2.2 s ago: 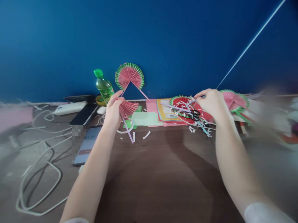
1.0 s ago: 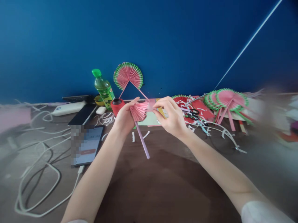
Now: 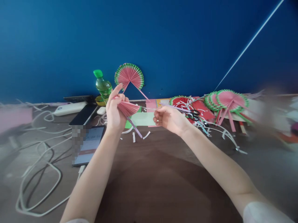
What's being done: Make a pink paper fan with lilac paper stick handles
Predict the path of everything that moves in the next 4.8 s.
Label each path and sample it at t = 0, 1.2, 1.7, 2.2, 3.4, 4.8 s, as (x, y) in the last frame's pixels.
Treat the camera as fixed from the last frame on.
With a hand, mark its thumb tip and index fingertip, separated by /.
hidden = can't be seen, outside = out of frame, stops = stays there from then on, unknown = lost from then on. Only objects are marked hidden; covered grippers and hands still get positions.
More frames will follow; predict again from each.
pink pleated paper fan with green rim: (128, 110) (141, 117) (141, 117) (143, 118) (148, 116) (145, 117)
left hand: (121, 96)/(123, 86) (143, 110)/(151, 100) (142, 110)/(150, 99) (144, 110)/(151, 99) (151, 124)/(156, 99) unknown
right hand: (157, 110)/(160, 112) (152, 114)/(153, 116) (152, 114)/(153, 116) (151, 115)/(151, 116) (151, 118)/(151, 119) (148, 119)/(151, 116)

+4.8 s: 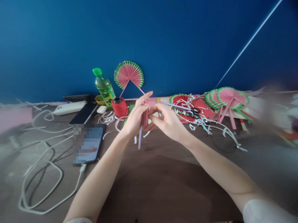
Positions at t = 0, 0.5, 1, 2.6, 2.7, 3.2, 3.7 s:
right hand: (148, 117)/(151, 114) (147, 118)/(153, 111) (147, 113)/(154, 114) (149, 117)/(154, 126) (149, 118)/(154, 126) (154, 118)/(157, 122) (151, 118)/(156, 124)

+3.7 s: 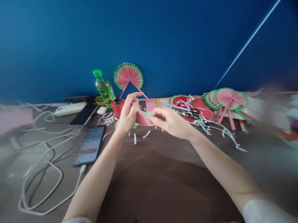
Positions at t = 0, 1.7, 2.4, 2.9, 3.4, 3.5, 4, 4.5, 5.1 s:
pink pleated paper fan with green rim: (142, 117) hidden (144, 121) (141, 113) (137, 109) stops
lilac paper stick handle: (176, 107) (176, 107) (174, 107) (157, 92) (145, 103) (145, 103) (144, 104) (148, 99) (142, 101)
right hand: (150, 119)/(155, 124) (157, 108)/(159, 116) (179, 108)/(175, 108) (168, 101)/(160, 96) (164, 111)/(150, 104) (163, 111)/(150, 104) (161, 113)/(148, 106) (163, 109)/(152, 101) (158, 112)/(146, 103)

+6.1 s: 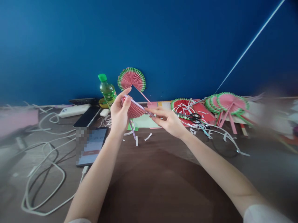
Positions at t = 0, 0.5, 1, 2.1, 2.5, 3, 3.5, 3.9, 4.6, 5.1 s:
pink pleated paper fan with green rim: (134, 110) (133, 110) (131, 112) (133, 116) (133, 113) (133, 114) (133, 115) (137, 115) (145, 111) (150, 126)
lilac paper stick handle: (142, 108) (142, 109) (140, 115) (143, 132) (143, 122) (145, 126) (144, 129) (150, 115) (161, 107) (168, 113)
left hand: (130, 96)/(130, 90) (130, 97)/(130, 89) (123, 97)/(130, 95) (132, 98)/(133, 100) (130, 95)/(132, 101) (129, 94)/(129, 103) (128, 96)/(129, 104) (134, 101)/(137, 100) (129, 120)/(132, 115) (125, 117)/(134, 118)
right hand: (152, 118)/(143, 110) (151, 119)/(142, 112) (147, 123)/(139, 112) (140, 137)/(134, 116) (147, 130)/(137, 112) (145, 131)/(137, 114) (143, 135)/(136, 115) (152, 121)/(143, 110) (167, 111)/(160, 107) (172, 111)/(163, 114)

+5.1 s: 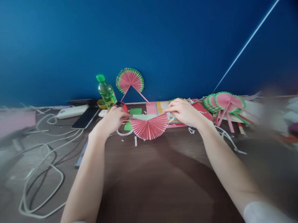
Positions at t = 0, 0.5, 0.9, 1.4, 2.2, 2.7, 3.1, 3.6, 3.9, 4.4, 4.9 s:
pink pleated paper fan with green rim: (149, 126) (158, 135) (166, 139) (173, 142) (165, 116) (135, 77) (143, 93) (149, 96) (146, 97) (141, 100) (140, 104)
lilac paper stick handle: (166, 113) (167, 106) (159, 109) (155, 112) (144, 116) (139, 112) (152, 118) (153, 120) stops
left hand: (124, 117)/(132, 119) (135, 121)/(145, 124) (143, 122)/(153, 123) (151, 123)/(158, 115) (140, 117)/(143, 115) (142, 108)/(143, 108) (153, 116)/(153, 116) (153, 117)/(155, 119) (156, 117)/(158, 120) (140, 108)/(137, 106) (142, 112)/(138, 111)
right hand: (170, 110)/(162, 114) (167, 109)/(161, 116) (164, 113)/(150, 105) (164, 117)/(150, 98) (176, 97)/(169, 94) (173, 99)/(168, 98) (152, 112)/(153, 121) (150, 114)/(152, 122) (151, 114)/(150, 118) (150, 115)/(151, 120) (149, 117)/(152, 124)

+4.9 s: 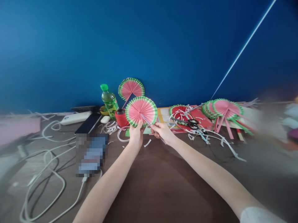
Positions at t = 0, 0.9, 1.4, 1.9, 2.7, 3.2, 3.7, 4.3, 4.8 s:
pink pleated paper fan with green rim: (141, 112) (164, 94) (140, 90) (130, 95) (129, 105) stops
lilac paper stick handle: (155, 128) (172, 113) (146, 105) (142, 105) (142, 108) (143, 109) (143, 108) (145, 105) (149, 103)
left hand: (143, 119)/(139, 118) (154, 133)/(157, 130) (151, 131)/(152, 125) (152, 131)/(154, 126) (153, 132)/(156, 127) (153, 132)/(157, 128) (153, 132)/(157, 129) (152, 131)/(157, 129) (145, 127)/(149, 127)
right hand: (149, 124)/(153, 131) (168, 110)/(169, 113) (146, 105)/(146, 110) (140, 108)/(143, 110) (141, 109)/(141, 110) (142, 111)/(143, 110) (148, 109)/(145, 105) (150, 108)/(147, 102) (154, 130)/(149, 129)

